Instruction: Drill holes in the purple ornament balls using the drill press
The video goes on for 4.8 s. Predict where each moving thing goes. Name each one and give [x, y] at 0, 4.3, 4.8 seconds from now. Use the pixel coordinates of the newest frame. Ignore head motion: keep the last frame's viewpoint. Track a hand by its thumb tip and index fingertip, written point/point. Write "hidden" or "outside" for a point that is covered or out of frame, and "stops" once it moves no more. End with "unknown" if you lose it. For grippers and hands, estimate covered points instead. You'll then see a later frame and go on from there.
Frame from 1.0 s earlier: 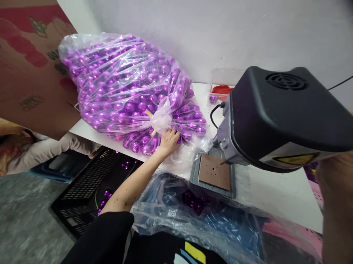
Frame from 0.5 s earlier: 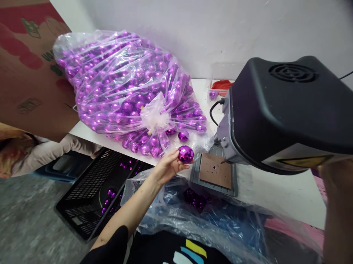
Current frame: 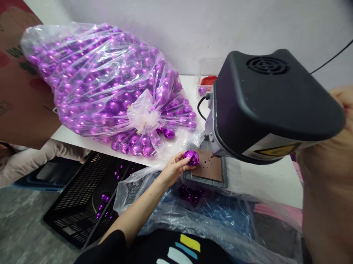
purple ornament ball: [191, 158] [192, 197] hidden
left hand: [191, 158]/[192, 153] [192, 209]/[203, 185] [171, 139]/[172, 131]

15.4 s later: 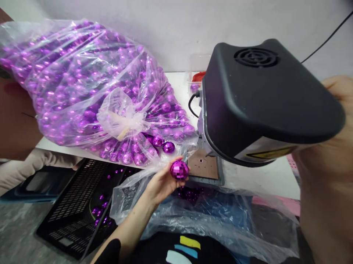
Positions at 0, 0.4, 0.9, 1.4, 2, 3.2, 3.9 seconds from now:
purple ornament ball: [179, 170] [193, 172] [191, 168] [198, 156] [203, 161] stops
red drill press lever handle: hidden [335, 104] [337, 104] [335, 104] [331, 105] [305, 183] [275, 191]
left hand: [171, 161]/[182, 157] [188, 165]/[194, 162] [192, 167]/[192, 158] [203, 163]/[198, 152] [210, 167]/[207, 155] [212, 166]/[209, 157] [212, 166]/[206, 153]
right hand: [300, 93]/[282, 103] [296, 92]/[284, 106] [298, 88]/[285, 105] [304, 85]/[286, 105] [304, 86]/[283, 106] [274, 170]/[271, 166] [257, 176]/[253, 176]

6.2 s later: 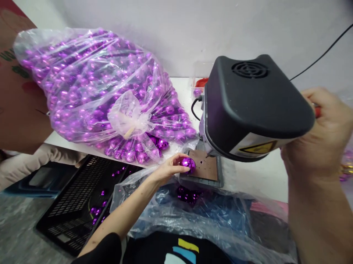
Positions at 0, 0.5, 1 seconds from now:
purple ornament ball: [188, 165] [188, 155] [197, 158]
left hand: [191, 170]/[190, 158] [183, 150]/[188, 150] [203, 162]/[198, 153]

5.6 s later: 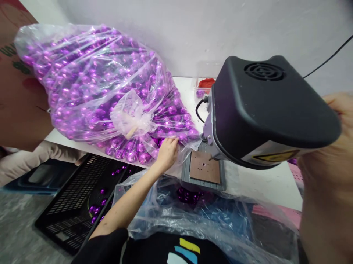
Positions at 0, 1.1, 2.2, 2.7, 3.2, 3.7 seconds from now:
purple ornament ball: [172, 142] [193, 166] [205, 162] [209, 163] [207, 163] [206, 163]
red drill press lever handle: hidden [336, 115] [336, 115] [338, 114] [339, 115] [346, 132]
left hand: [178, 147]/[181, 140] [189, 159]/[194, 158] [206, 167]/[206, 156] [213, 169]/[210, 159] stops

